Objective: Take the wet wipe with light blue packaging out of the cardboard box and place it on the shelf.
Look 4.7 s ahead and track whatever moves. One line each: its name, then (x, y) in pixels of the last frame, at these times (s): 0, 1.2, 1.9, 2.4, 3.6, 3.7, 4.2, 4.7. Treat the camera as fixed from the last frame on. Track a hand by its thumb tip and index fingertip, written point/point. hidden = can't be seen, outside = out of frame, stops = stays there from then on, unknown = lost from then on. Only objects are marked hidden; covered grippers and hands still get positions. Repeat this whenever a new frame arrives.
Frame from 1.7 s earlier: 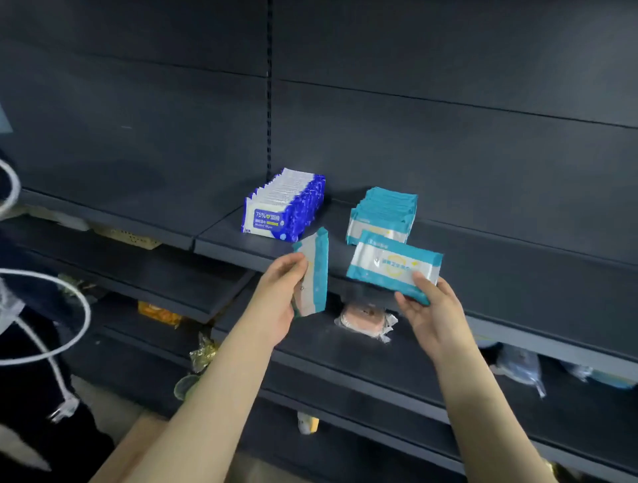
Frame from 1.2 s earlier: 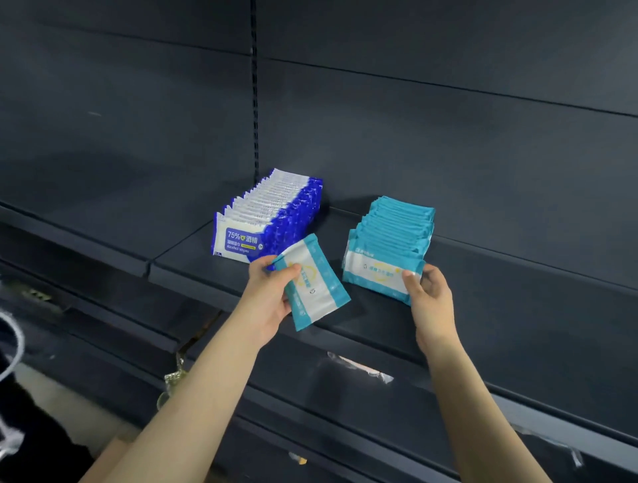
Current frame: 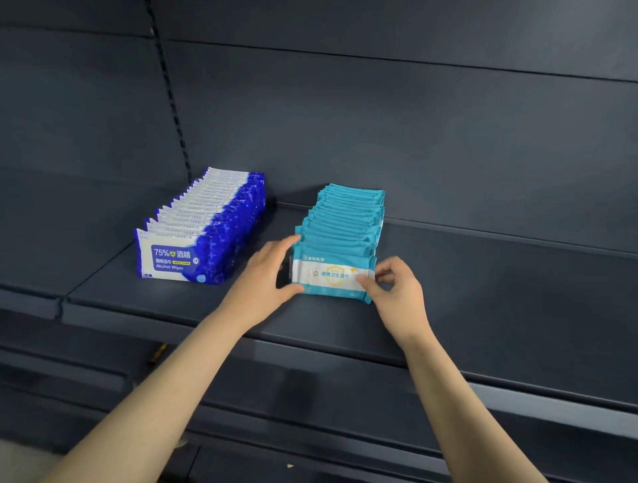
light blue wet wipe pack: (333, 276) (315, 260) stops
left hand: (304, 287)/(298, 236) (384, 270)/(380, 243) outside outside outside outside outside outside
right hand: (360, 276)/(374, 277) (544, 334)/(563, 315) unknown

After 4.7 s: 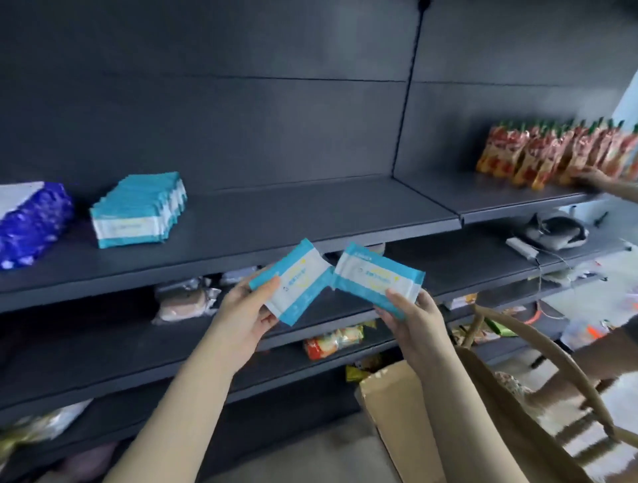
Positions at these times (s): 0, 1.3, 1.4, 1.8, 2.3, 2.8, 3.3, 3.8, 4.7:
light blue wet wipe pack: (294, 281) (113, 220) (113, 220) hidden hidden hidden hidden hidden hidden
light blue wet wipe pack: (377, 279) (128, 231) (125, 230) (130, 229) stops
left hand: (277, 282)/(279, 272) (87, 220)/(77, 207) (102, 227)/(87, 205) (115, 241)/(95, 201) (97, 222)/(72, 193) (281, 221)/(273, 195) (472, 359)/(462, 346) outside outside
right hand: (389, 291)/(392, 282) (147, 237)/(155, 220) (145, 235)/(154, 216) (150, 231)/(163, 205) (159, 210)/(184, 194) (391, 228)/(403, 218) (610, 444)/(613, 446) outside outside

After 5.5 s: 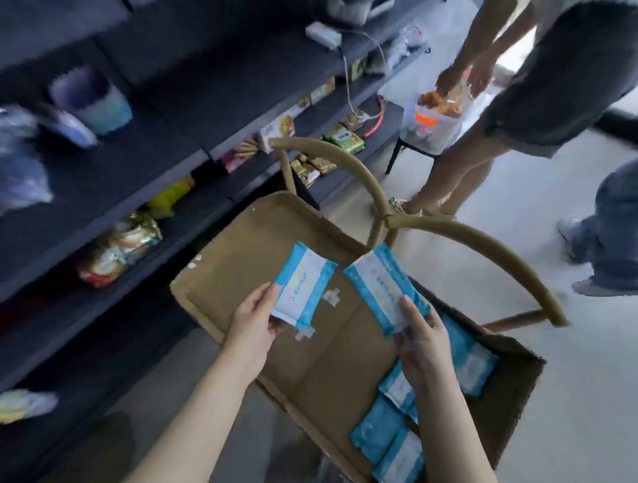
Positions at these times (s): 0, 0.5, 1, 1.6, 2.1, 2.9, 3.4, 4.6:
light blue wet wipe pack: (302, 285) outside hidden outside outside hidden hidden hidden
light blue wet wipe pack: (385, 289) outside outside outside outside outside stops
left hand: (277, 289)/(284, 285) outside unknown
right hand: (400, 299)/(401, 290) outside outside outside outside outside outside (468, 423)/(469, 422)

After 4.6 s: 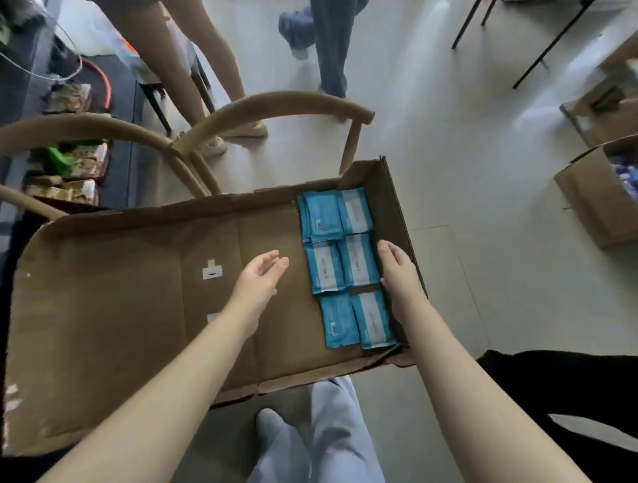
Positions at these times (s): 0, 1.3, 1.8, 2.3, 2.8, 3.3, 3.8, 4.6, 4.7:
light blue wet wipe pack: (323, 215) (304, 214) (206, 238) outside hidden hidden hidden hidden hidden
light blue wet wipe pack: (354, 210) (342, 211) (317, 212) (80, 247) hidden hidden hidden hidden hidden
left hand: (284, 256)/(278, 249) (297, 210)/(300, 219) (170, 223)/(215, 228) outside unknown
right hand: (378, 241)/(381, 242) (346, 217)/(356, 216) (322, 210)/(319, 210) (38, 243)/(83, 216) unknown

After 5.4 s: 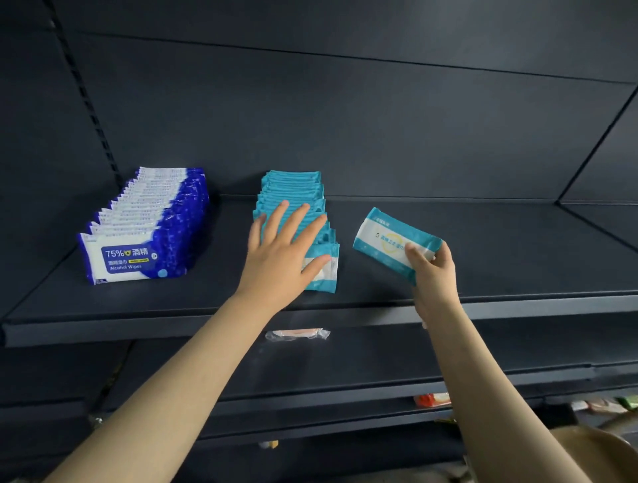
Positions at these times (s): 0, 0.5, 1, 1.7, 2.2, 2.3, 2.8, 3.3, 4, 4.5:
light blue wet wipe pack: (397, 244) (373, 207) (363, 189) (358, 185) stops
left hand: (323, 253)/(316, 217) (327, 255)/(306, 222) (326, 258)/(302, 224) (310, 269)/(304, 231) (474, 323)/(475, 289) (558, 369)/(554, 331) outside outside outside outside
right hand: (409, 244)/(414, 240) (383, 202)/(388, 198) (374, 186)/(386, 180) (389, 208)/(400, 206) (604, 346)/(598, 326) outside outside outside outside outside

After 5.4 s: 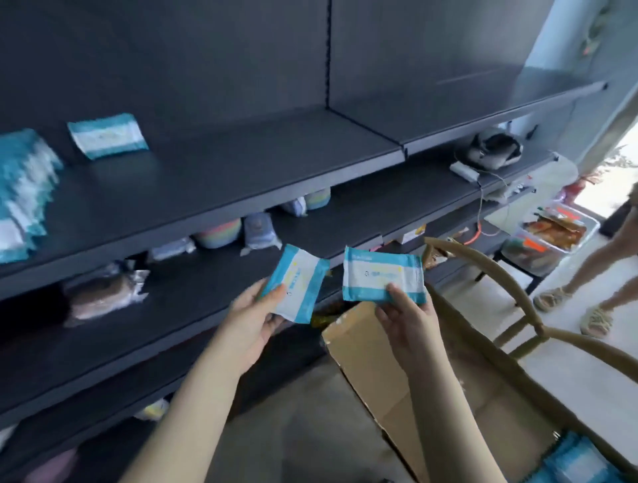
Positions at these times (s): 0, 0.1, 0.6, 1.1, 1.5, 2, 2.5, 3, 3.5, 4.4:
light blue wet wipe pack: (295, 284) (241, 267) (108, 182) (101, 159) (90, 135) (72, 104) (72, 104) (72, 104) hidden hidden
light blue wet wipe pack: (383, 276) (345, 250) (237, 162) (196, 146) (165, 147) (130, 139) (108, 141) (105, 140) (105, 140) hidden
left hand: (284, 290)/(289, 281) (240, 275)/(244, 262) (98, 188)/(107, 186) (89, 168)/(86, 161) (81, 146)/(80, 139) (60, 134)/(60, 128) (92, 152)/(66, 131) (83, 144)/(51, 133) (150, 168)/(149, 151) (441, 382)/(436, 371)
right hand: (388, 287)/(394, 278) (351, 263)/(359, 250) (245, 160)/(246, 159) (203, 143)/(206, 142) (170, 144)/(172, 142) (141, 135)/(143, 134) (123, 137)/(130, 130) (143, 131)/(153, 120) (248, 160)/(253, 153) outside

